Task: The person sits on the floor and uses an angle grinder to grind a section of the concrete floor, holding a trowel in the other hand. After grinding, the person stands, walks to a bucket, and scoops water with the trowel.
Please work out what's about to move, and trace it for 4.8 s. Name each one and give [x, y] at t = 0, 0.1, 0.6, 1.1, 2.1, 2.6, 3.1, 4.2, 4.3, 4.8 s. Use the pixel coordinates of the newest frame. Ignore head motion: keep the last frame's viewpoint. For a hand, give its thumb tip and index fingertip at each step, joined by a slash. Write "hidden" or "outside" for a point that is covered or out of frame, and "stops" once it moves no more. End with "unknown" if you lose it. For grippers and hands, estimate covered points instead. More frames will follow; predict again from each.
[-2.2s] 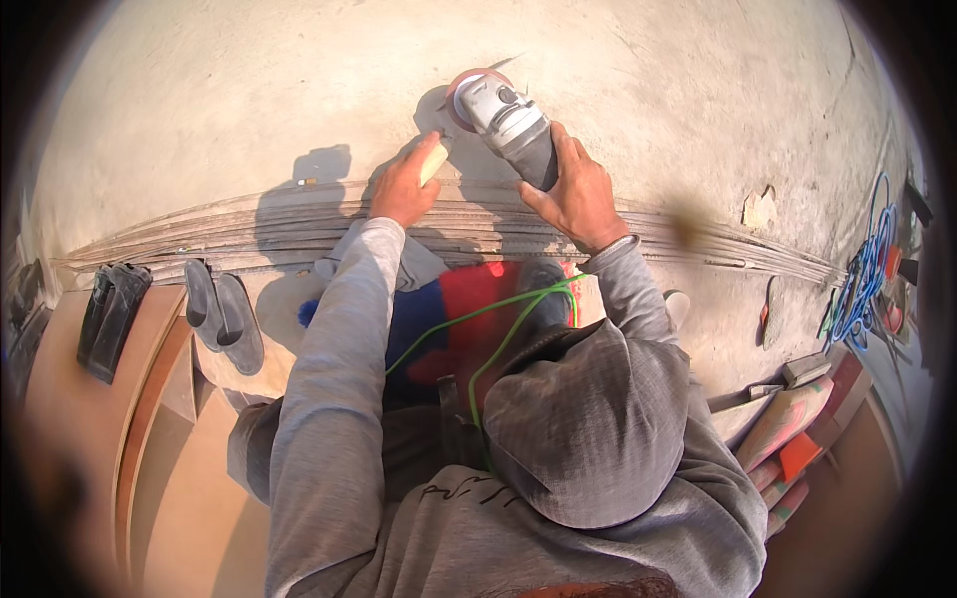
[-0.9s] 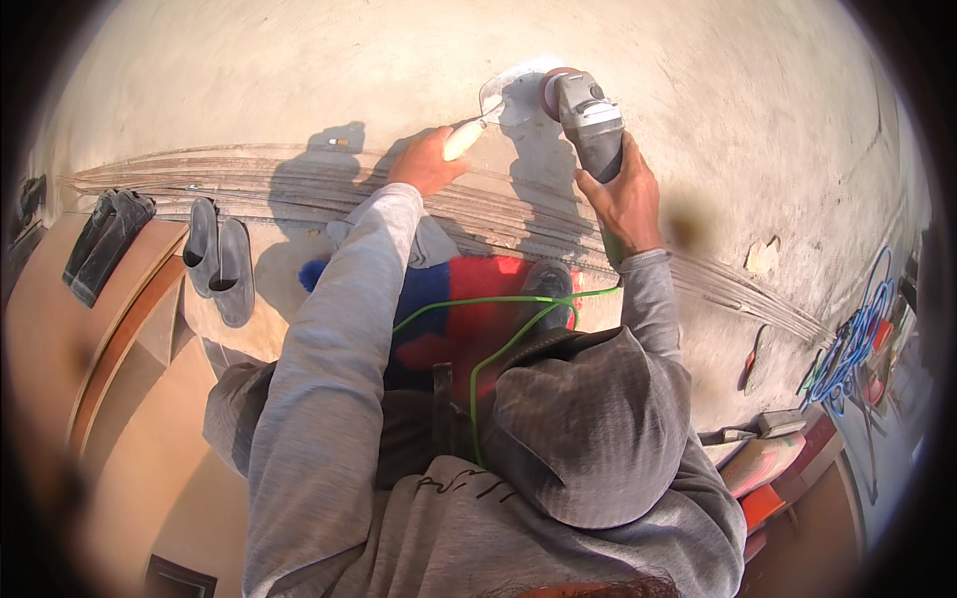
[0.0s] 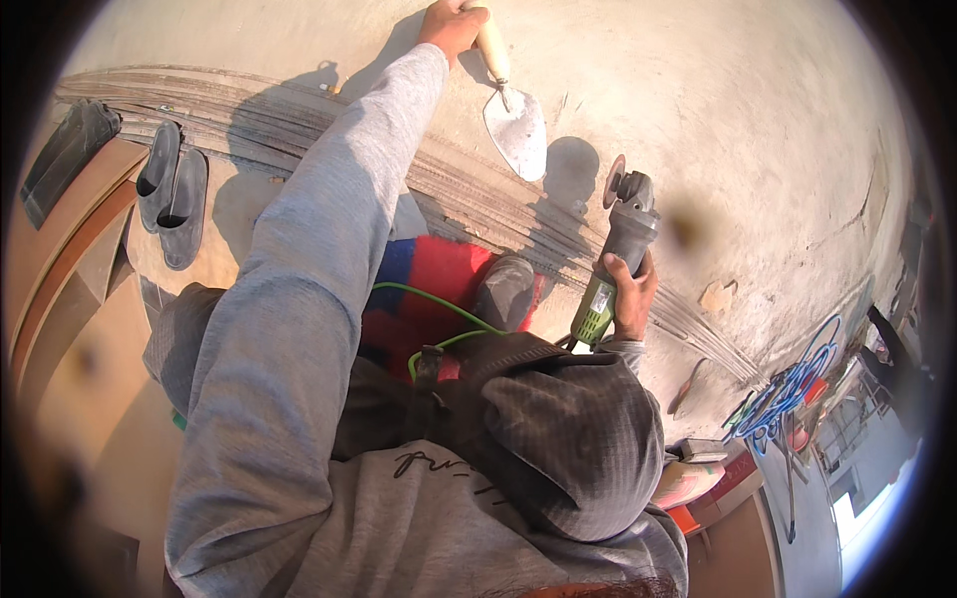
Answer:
steel trowel with a pale wooden handle: [505, 99] [502, 98] [527, 103] [533, 105] [521, 60] [503, 109] [525, 130] [531, 83] [528, 71] [539, 70]
green and grey corded angle grinder: [622, 251] [618, 247] [610, 209] [610, 200] [623, 244] [619, 252] [619, 266] [615, 238] [620, 241] [620, 208]
left hand: [474, 13]/[463, 17] [476, 9]/[464, 14] [524, 11]/[517, 19] [540, 9]/[534, 20] outside [446, 67]/[435, 57] [477, 119]/[460, 105] [463, 50]/[461, 42] [461, 21]/[456, 12] outside
right hand: [610, 256]/[621, 241] [608, 253]/[613, 238] [610, 209]/[602, 202] [611, 197]/[601, 194] [628, 244]/[614, 241] [626, 256]/[607, 251] [600, 272]/[624, 255] [594, 252]/[622, 223] [605, 252]/[622, 227] [626, 212]/[610, 203]

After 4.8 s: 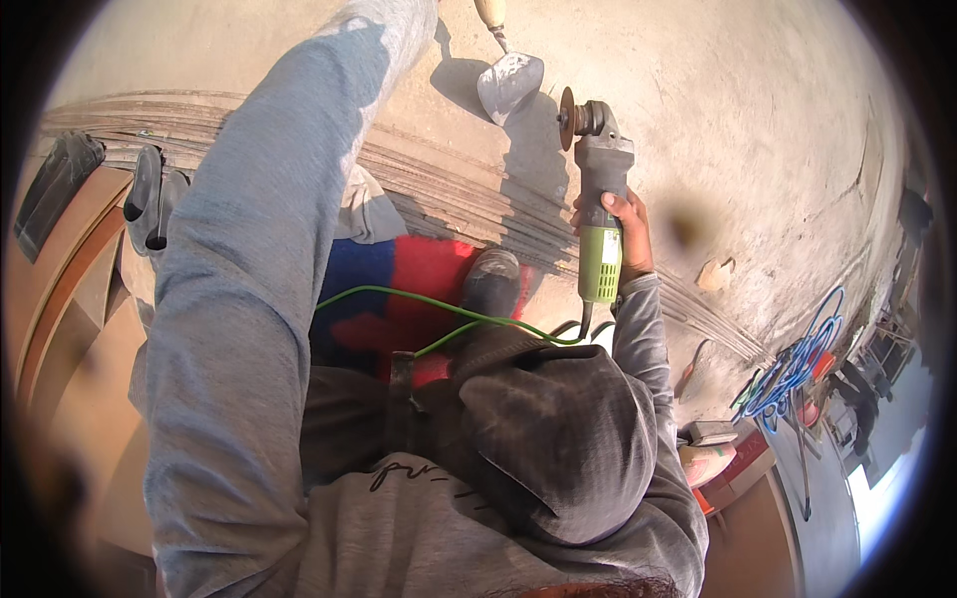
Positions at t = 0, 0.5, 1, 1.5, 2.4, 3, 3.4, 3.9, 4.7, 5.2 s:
steel trowel with a pale wooden handle: [505, 57] [512, 57] [519, 60] [530, 66] [527, 87] [516, 124] stops
green and grey corded angle grinder: [601, 191] [601, 179] [613, 168] [632, 163] [612, 246] [594, 242] [568, 203] [619, 215] [626, 247] [649, 218]
left hand: outside outside outside outside [515, 125]/[515, 116] [471, 216]/[486, 201] [472, 213]/[489, 197] [471, 217]/[492, 198] [546, 253]/[535, 231] [595, 264]/[584, 269]
right hand: [607, 194]/[591, 186] [606, 175]/[587, 171] [618, 169]/[599, 160] [626, 166]/[618, 149] [607, 251]/[606, 231] [574, 254]/[608, 228] [548, 233]/[600, 198] [597, 218]/[631, 209] [629, 243]/[616, 237] [670, 220]/[637, 193]

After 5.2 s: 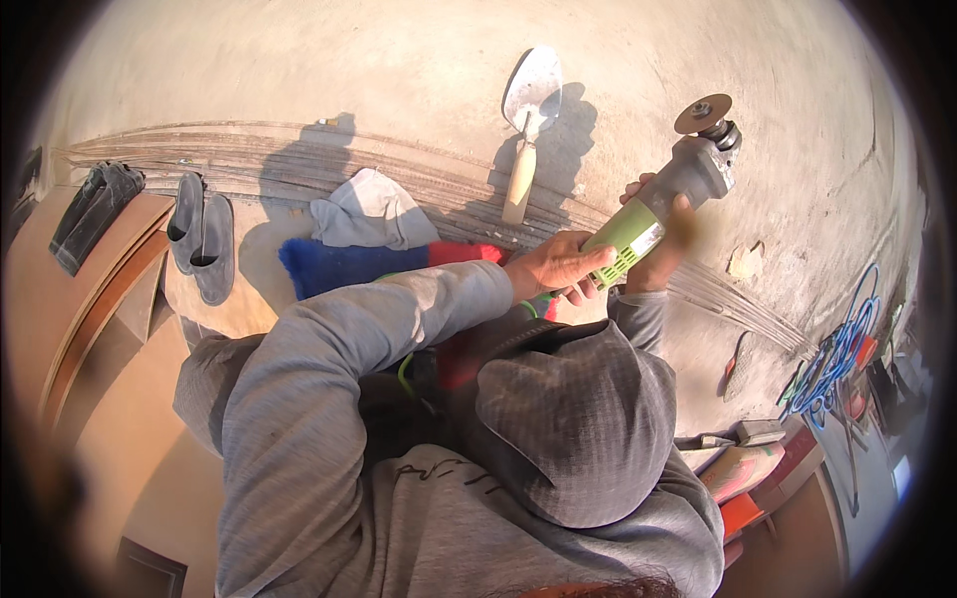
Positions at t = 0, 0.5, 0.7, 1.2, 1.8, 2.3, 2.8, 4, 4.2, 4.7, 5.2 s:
steel trowel with a pale wooden handle: [528, 126] [526, 123] [535, 111] [551, 73] [540, 81] [536, 85] [541, 104] [521, 113] [522, 111] [525, 104] [529, 103]
green and grey corded angle grinder: [662, 200] [651, 233] [648, 230] [622, 202] [599, 174] [597, 169] [630, 159] [598, 143] [620, 137] [625, 141] [640, 140]
left hand: [615, 249]/[610, 261] [534, 189]/[509, 174] [538, 177]/[518, 164] [551, 148]/[527, 132] [538, 154]/[516, 137] [533, 161]/[512, 139] [514, 171]/[500, 146] [506, 180]/[495, 157] stops
right hand: [681, 198]/[649, 178] [672, 225]/[645, 209] [667, 224]/[642, 208] [637, 198]/[602, 191] [607, 168]/[583, 171] [607, 159]/[581, 166] [643, 146]/[613, 152] [582, 168]/[629, 132] [605, 150]/[645, 127] [609, 156]/[649, 134] [624, 149]/[655, 135]

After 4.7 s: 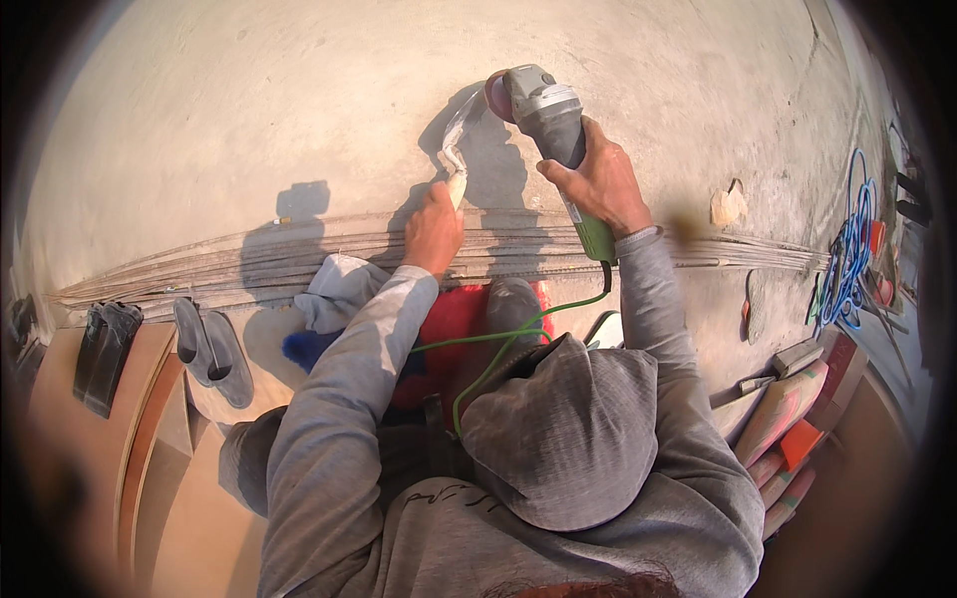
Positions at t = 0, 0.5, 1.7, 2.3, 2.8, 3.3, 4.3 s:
green and grey corded angle grinder: [561, 144] [577, 136] [558, 183] [571, 177] [575, 176] [549, 189] [550, 179]
left hand: [461, 214]/[443, 197] [461, 214]/[442, 193] [436, 206]/[428, 196] stops
right hand: [549, 167]/[584, 125] [562, 154]/[592, 123] [548, 213]/[584, 163] [560, 194]/[590, 159] [563, 186]/[585, 159] [538, 219]/[572, 167] [538, 206]/[575, 157]

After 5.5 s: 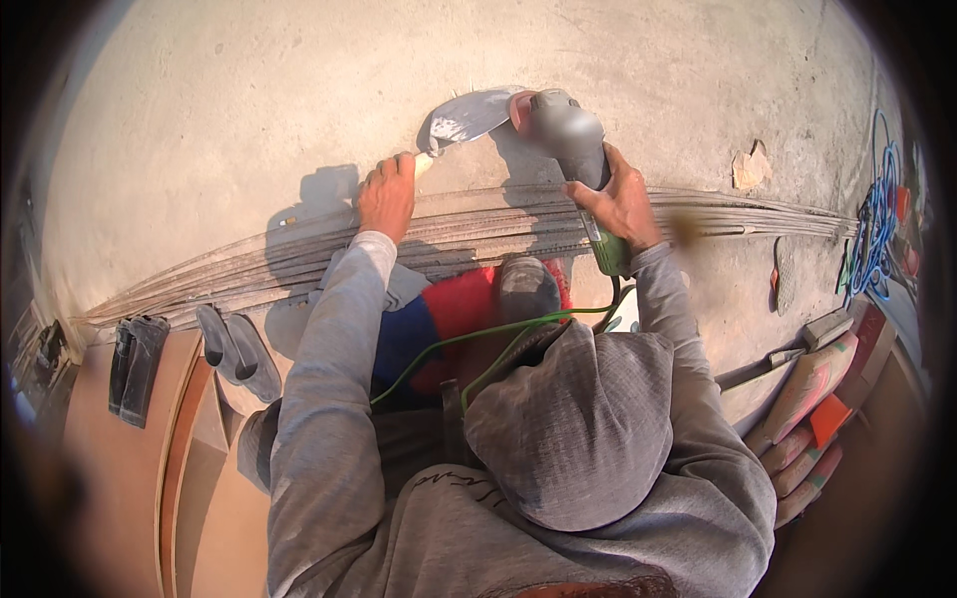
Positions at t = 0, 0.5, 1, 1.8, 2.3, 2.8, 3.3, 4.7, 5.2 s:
steel trowel with a pale wooden handle: [444, 136] [444, 139] [463, 128] [455, 124] [460, 138] [450, 124] [480, 117] [490, 121] [498, 117]
green and grey corded angle grinder: [585, 172] [616, 200] [590, 173] [584, 166] [609, 161] [646, 193] [629, 217] [586, 173] [592, 166]
left hand: [403, 176]/[403, 165] [401, 178]/[396, 155] [430, 178]/[410, 160] [431, 176]/[411, 157] [425, 181]/[411, 161] [414, 169]/[399, 151] [468, 183]/[445, 161] [524, 196]/[496, 185] [525, 199]/[500, 187]
right hand: [572, 188]/[599, 150] [613, 202]/[610, 182] [606, 161]/[572, 169] [596, 148]/[565, 156] [620, 142]/[591, 157] [653, 196]/[634, 193] [632, 208]/[617, 206] [589, 154]/[572, 173] [592, 147]/[575, 162]

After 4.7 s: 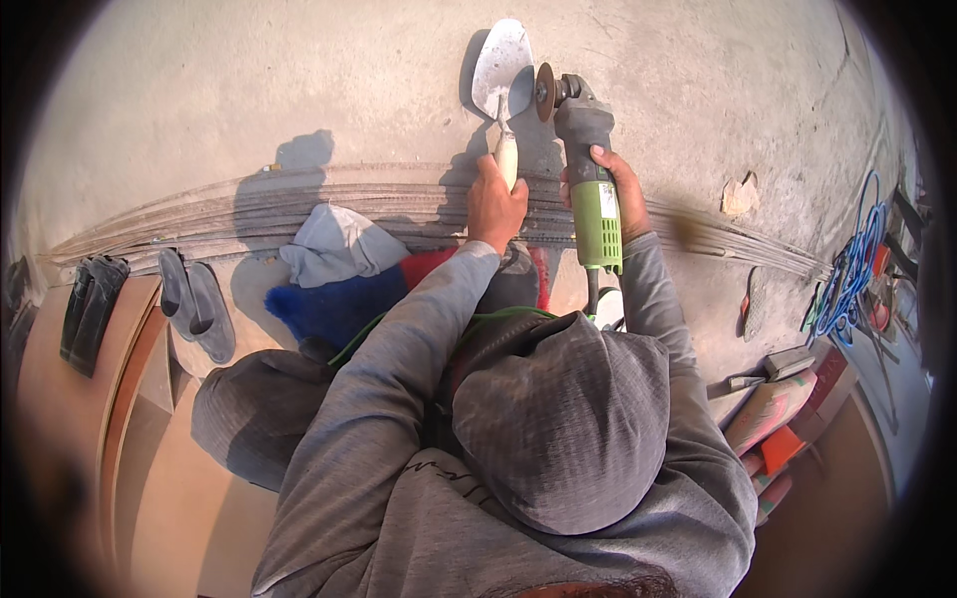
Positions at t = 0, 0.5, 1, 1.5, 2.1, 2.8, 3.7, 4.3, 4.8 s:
green and grey corded angle grinder: [589, 167] [596, 161] [595, 167] [599, 176] [600, 183] [593, 182] [598, 146] [597, 173] [598, 145]
left hand: [520, 181]/[494, 166] [520, 184]/[497, 168] [521, 184]/[499, 169] [520, 184]/[499, 167] [520, 171]/[499, 172] [523, 160]/[516, 168] stops
right hand: [596, 149]/[574, 166] [601, 142]/[579, 156] [603, 148]/[581, 161] [607, 159]/[583, 172] [609, 166]/[587, 179] [600, 164]/[579, 181] [601, 126]/[584, 143] [600, 150]/[583, 167] [599, 120]/[582, 140]

